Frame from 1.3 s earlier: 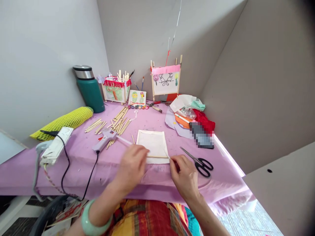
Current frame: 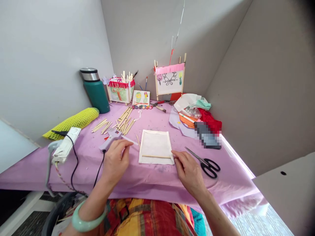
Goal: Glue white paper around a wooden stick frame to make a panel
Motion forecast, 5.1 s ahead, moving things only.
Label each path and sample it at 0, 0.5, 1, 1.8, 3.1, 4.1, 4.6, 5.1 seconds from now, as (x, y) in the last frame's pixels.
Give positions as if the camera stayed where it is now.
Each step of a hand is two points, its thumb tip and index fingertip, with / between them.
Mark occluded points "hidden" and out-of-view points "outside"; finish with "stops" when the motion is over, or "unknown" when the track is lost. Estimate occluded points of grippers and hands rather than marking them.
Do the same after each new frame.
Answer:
lilac hot glue gun: (111, 138) (111, 138) (113, 136) (109, 130) (162, 153) stops
left hand: (128, 146)/(133, 145) (125, 147)/(128, 144) (114, 144)/(107, 137) (107, 138)/(103, 131) (162, 156)/(158, 160) (161, 157)/(156, 162) stops
right hand: (177, 159)/(171, 153) (179, 160)/(171, 155) (172, 164)/(172, 157) (174, 160)/(173, 158) (178, 159)/(176, 161) stops

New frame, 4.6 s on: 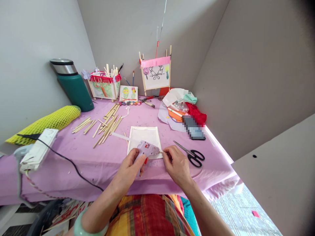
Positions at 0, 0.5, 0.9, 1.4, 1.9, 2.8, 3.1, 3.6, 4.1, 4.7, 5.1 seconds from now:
lilac hot glue gun: (146, 150) (146, 150) (147, 150) (143, 148) (143, 149) (147, 149) (147, 149) (148, 150) (149, 150) (132, 143) (145, 147)
white paper panel with stick frame: (145, 138) (145, 138) (145, 138) (145, 137) (146, 137) (145, 137) (145, 138) (145, 138) (145, 138) (148, 143) (145, 136)
left hand: (147, 153)/(143, 159) (147, 154)/(143, 159) (149, 154)/(144, 159) (144, 153)/(142, 156) (146, 153)/(142, 157) (149, 153)/(145, 158) (149, 153)/(144, 158) (148, 153)/(144, 158) (149, 155)/(147, 158) (130, 147)/(128, 148) (146, 152)/(144, 154)

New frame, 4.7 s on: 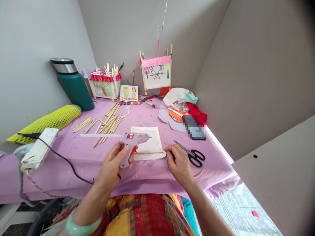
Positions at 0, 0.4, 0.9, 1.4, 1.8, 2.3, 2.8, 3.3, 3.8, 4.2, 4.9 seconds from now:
lilac hot glue gun: (132, 142) (145, 147) (149, 149) (150, 149) (150, 149) (150, 148) (148, 148) (149, 148) (150, 150) (145, 146) (116, 136)
white paper panel with stick frame: (149, 143) (146, 136) (146, 137) (146, 138) (146, 138) (146, 137) (146, 137) (146, 138) (146, 138) (147, 136) (146, 144)
left hand: (131, 147)/(129, 147) (146, 152)/(145, 153) (150, 152)/(146, 157) (151, 153)/(147, 157) (151, 154)/(147, 157) (151, 153)/(149, 156) (149, 152)/(148, 155) (150, 153)/(146, 159) (150, 154)/(148, 158) (145, 151)/(145, 152) (118, 141)/(118, 138)

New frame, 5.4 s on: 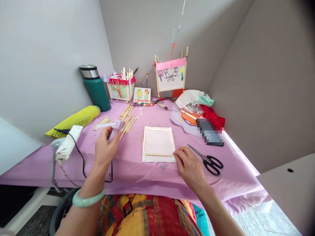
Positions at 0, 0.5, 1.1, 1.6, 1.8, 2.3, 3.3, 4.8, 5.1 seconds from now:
left hand: (120, 132)/(116, 127) (120, 131)/(113, 125) (143, 154)/(145, 154) (143, 159)/(146, 153) (144, 164)/(146, 158) (143, 158)/(146, 159) (141, 161)/(140, 155) (142, 158)/(144, 158) (144, 159)/(144, 158)
right hand: (176, 155)/(173, 155) (179, 156)/(173, 153) (178, 155)/(173, 154) (182, 157)/(177, 150) (182, 161)/(179, 157) (179, 160)/(176, 160) stops

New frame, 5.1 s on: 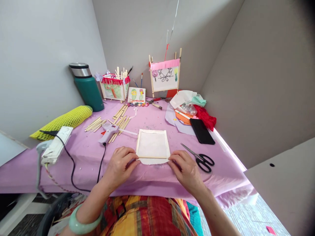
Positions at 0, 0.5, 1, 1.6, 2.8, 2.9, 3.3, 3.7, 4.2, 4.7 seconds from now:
black-handled scissors: (200, 159) (200, 159) (200, 159) (200, 159) (200, 159) (200, 159) (198, 158) (200, 164) (189, 167) (188, 166)
left hand: (138, 160)/(139, 159) (137, 156)/(138, 156) (141, 158)/(144, 156) (142, 156)/(145, 158) (161, 163)/(166, 159) (162, 163)/(166, 159) (161, 159)/(165, 161) stops
right hand: (171, 161)/(169, 161) (172, 157)/(170, 159) (168, 160)/(166, 160) (168, 158)/(167, 160) (166, 152)/(165, 156) (167, 152)/(165, 154) (203, 161)/(200, 157) (204, 165)/(201, 162) (196, 174)/(188, 163) (194, 171)/(185, 162)

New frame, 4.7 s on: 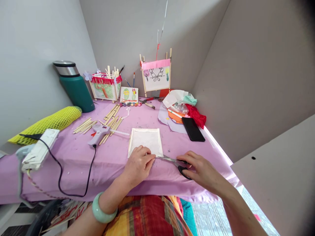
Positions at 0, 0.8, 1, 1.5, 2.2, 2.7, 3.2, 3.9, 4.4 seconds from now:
black-handled scissors: (179, 164) (177, 164) (177, 164) (175, 162) (183, 153) stops
left hand: (153, 157)/(156, 158) (153, 157)/(156, 158) (153, 157)/(156, 159) (151, 157)/(152, 160) (152, 156)/(152, 160) (153, 157)/(156, 158) (152, 156)/(155, 158) (153, 158)/(157, 156) (123, 147)/(128, 145)
right hand: (184, 168)/(176, 160) (183, 167)/(175, 163) (183, 166)/(175, 163) (179, 165)/(173, 161) (187, 156)/(182, 150) (165, 160)/(158, 156) (173, 157)/(163, 154) (164, 158)/(157, 153) (167, 160)/(166, 158)

